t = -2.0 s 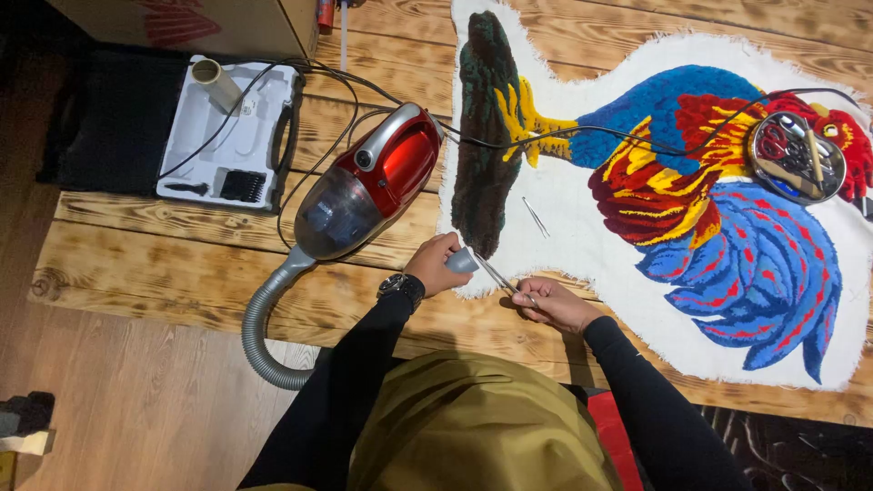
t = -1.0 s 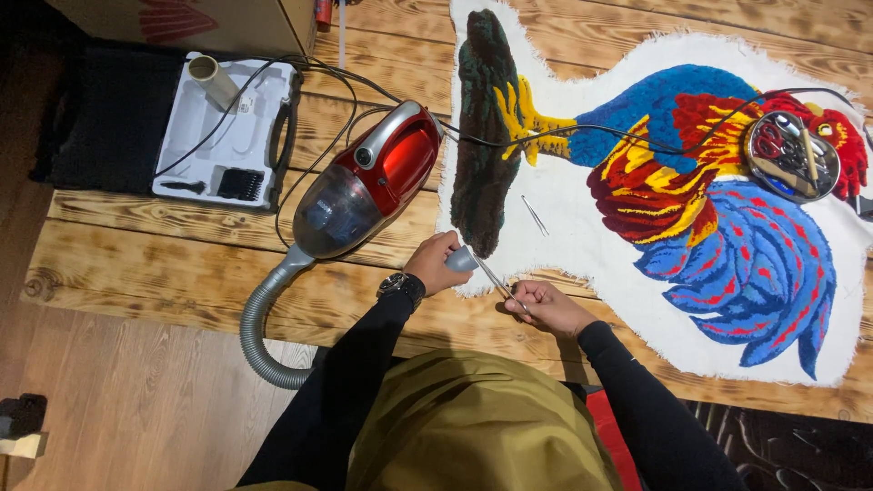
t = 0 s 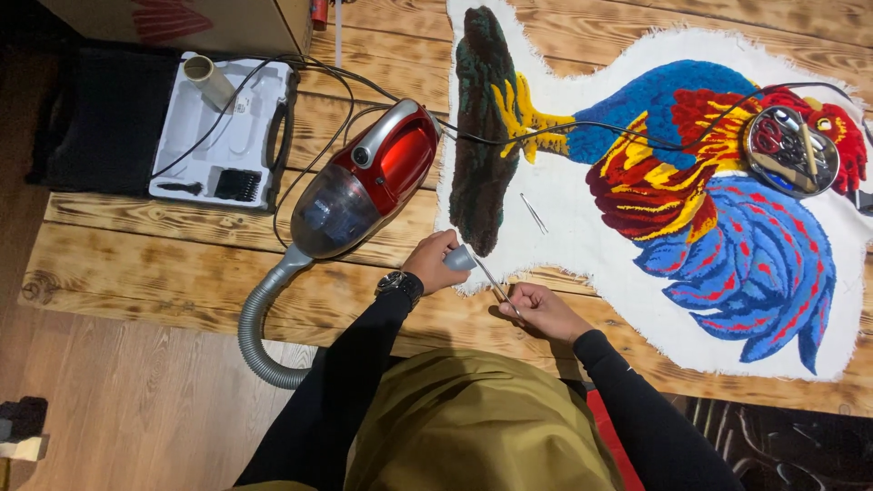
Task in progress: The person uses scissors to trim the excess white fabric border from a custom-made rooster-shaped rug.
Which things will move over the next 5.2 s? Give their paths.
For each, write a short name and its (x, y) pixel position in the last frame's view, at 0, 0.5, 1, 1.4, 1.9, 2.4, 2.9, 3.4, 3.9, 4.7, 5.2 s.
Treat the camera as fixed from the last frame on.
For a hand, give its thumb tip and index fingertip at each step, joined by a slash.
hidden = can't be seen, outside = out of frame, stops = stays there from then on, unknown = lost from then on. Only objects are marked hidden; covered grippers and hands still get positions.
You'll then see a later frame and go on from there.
right hand: (502, 307)/(518, 313) (511, 311)/(525, 316) (517, 289)/(523, 303) (520, 276)/(517, 292) (516, 277)/(516, 292) (514, 280)/(518, 295) (510, 286)/(521, 299) (501, 295)/(514, 304) (493, 309)/(509, 315) stops

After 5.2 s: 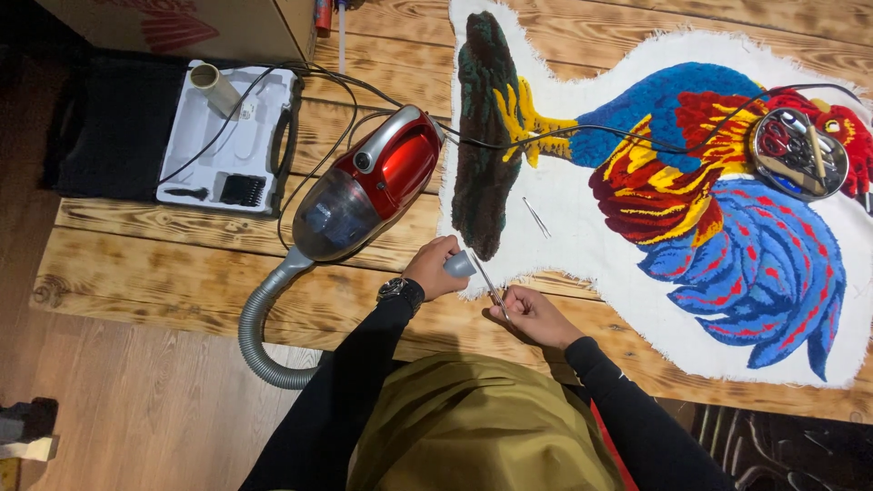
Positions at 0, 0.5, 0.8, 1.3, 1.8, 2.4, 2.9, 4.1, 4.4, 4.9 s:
metal scissors: (494, 291) (495, 291) (495, 290) (496, 291) (505, 285) (503, 283) (503, 283) (541, 284) (532, 278) (526, 251)
grey vacuum hose with nozzle: (458, 265) (458, 265) (458, 265) (456, 265) (458, 267) (458, 266) (458, 267) (443, 266) (477, 252) (417, 271)
left hand: (467, 280)/(453, 260) (466, 281)/(452, 260) (466, 280)/(452, 259) (466, 282)/(451, 261) (466, 282)/(452, 261) (467, 282)/(453, 261) (466, 283)/(453, 262) (453, 278)/(436, 256) (485, 261)/(469, 236) (429, 279)/(407, 261)
right hand: (498, 311)/(512, 314) (499, 302)/(509, 311) (496, 309)/(512, 314) (498, 308)/(514, 316) (512, 294)/(522, 306) (512, 293)/(524, 304) (510, 293)/(525, 304) (547, 307)/(563, 313) (533, 305)/(552, 306) (528, 274)/(542, 273)

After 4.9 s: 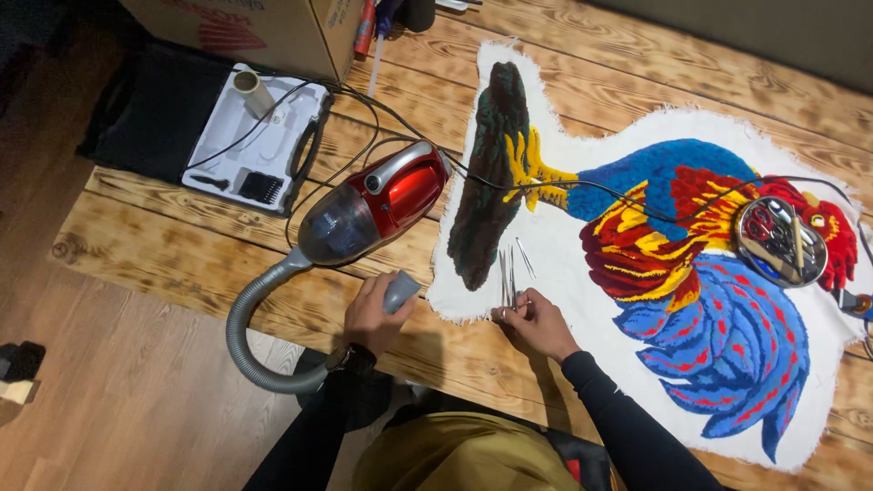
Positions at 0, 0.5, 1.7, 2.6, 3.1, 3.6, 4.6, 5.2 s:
metal scissors: (509, 289) (513, 292) (530, 311) (517, 298) (522, 304) (522, 311) stops
grey vacuum hose with nozzle: (400, 291) (449, 294) (464, 306) (472, 299) stops
left hand: (409, 300)/(393, 279) (458, 303)/(442, 285) (474, 316)/(456, 298) (479, 305)/(463, 293) stops
right hand: (506, 312)/(521, 313) (511, 317)/(521, 316) (553, 328)/(558, 324) (534, 304)/(542, 308) (533, 312)/(543, 317) (534, 324)/(545, 325) (532, 328)/(543, 326) (526, 331)/(542, 328)

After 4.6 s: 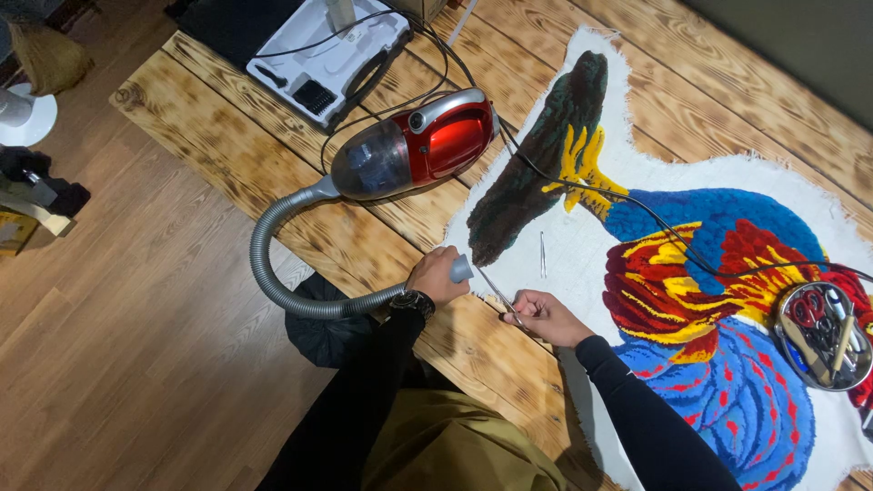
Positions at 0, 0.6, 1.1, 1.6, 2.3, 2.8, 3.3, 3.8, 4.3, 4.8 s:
metal scissors: (503, 300) (501, 300) (500, 299) (499, 299) (495, 298) (489, 300) (482, 300) stops
right hand: (508, 317)/(520, 319) (501, 318)/(519, 321) (503, 318)/(520, 321) (503, 317)/(519, 321) (497, 319)/(515, 321) (488, 322)/(508, 326) (477, 322)/(495, 329) stops

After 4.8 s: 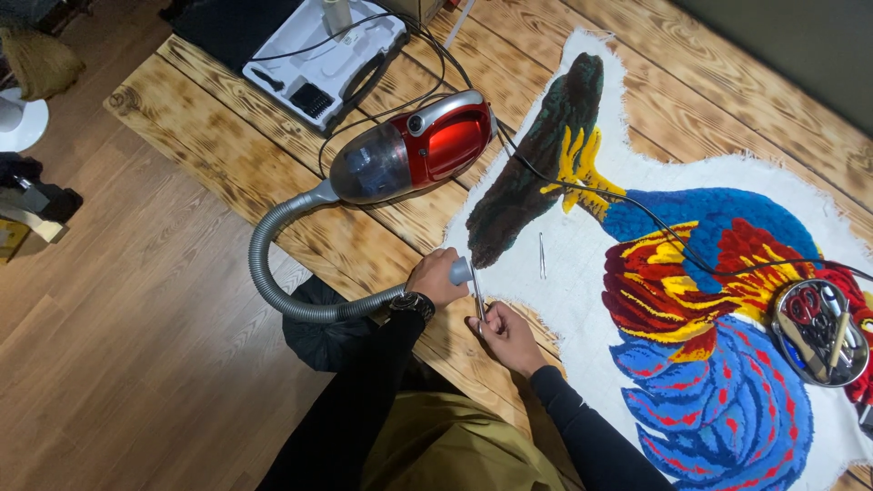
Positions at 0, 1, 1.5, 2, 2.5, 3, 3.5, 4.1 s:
metal scissors: (479, 300) (479, 296) (505, 301) (514, 305) (524, 281) (524, 266) stops
grey vacuum hose with nozzle: (460, 271) (461, 272) (467, 248) (441, 269) (450, 247) (473, 272) stops
left hand: (463, 283)/(454, 265) (464, 282)/(455, 263) (476, 262)/(467, 235) (449, 279)/(434, 258) (466, 256)/(447, 237) (487, 276)/(471, 270) (476, 270)/(464, 264) (477, 271)/(464, 264)
right hand: (473, 322)/(493, 331) (473, 321)/(490, 327) (497, 322)/(516, 330) (520, 330)/(533, 330) (544, 292)/(549, 298) (547, 274)/(550, 279) (544, 270)/(549, 276) (541, 275)/(540, 277)

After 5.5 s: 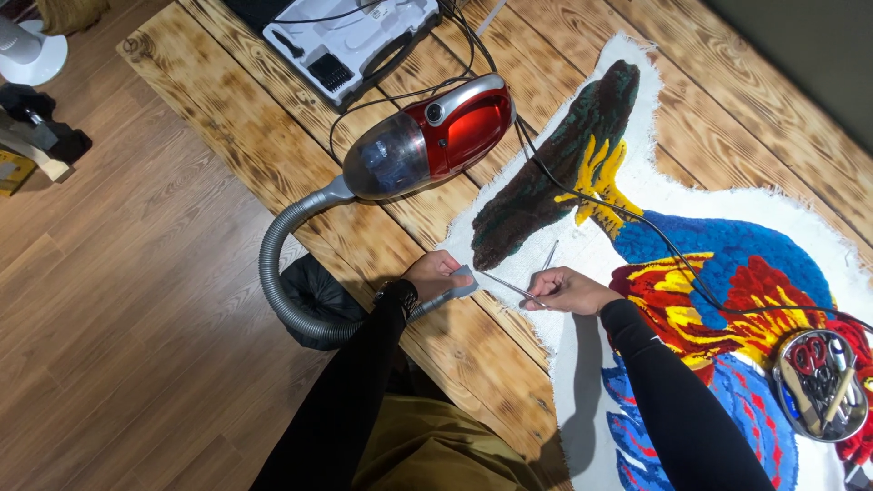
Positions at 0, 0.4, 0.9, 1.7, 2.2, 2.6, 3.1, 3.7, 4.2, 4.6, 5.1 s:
metal scissors: (516, 289) (514, 295) (514, 295) (513, 295) (512, 294) (512, 296) (513, 304) (524, 310) (506, 306) (455, 303) (426, 290)
grey vacuum hose with nozzle: (464, 281) (463, 281) (463, 282) (462, 282) (462, 283) (463, 284) (461, 280) (479, 261) (419, 260) (414, 229) (438, 257)
left hand: (469, 280)/(458, 271) (470, 280)/(457, 270) (471, 281)/(458, 272) (468, 281)/(458, 272) (468, 282)/(457, 273) (469, 283)/(459, 274) (466, 280)/(458, 271) (490, 269)/(476, 256) (428, 265)/(418, 254) (417, 242)/(418, 223) (427, 272)/(442, 251)
right hand: (528, 308)/(532, 307) (526, 315)/(530, 314) (524, 312)/(529, 313) (524, 313)/(530, 312) (527, 315)/(534, 314) (526, 315)/(530, 316) (531, 325)/(532, 324) (526, 337)/(530, 340) (489, 322)/(491, 327) (439, 315)/(439, 317) (408, 294)/(405, 296)

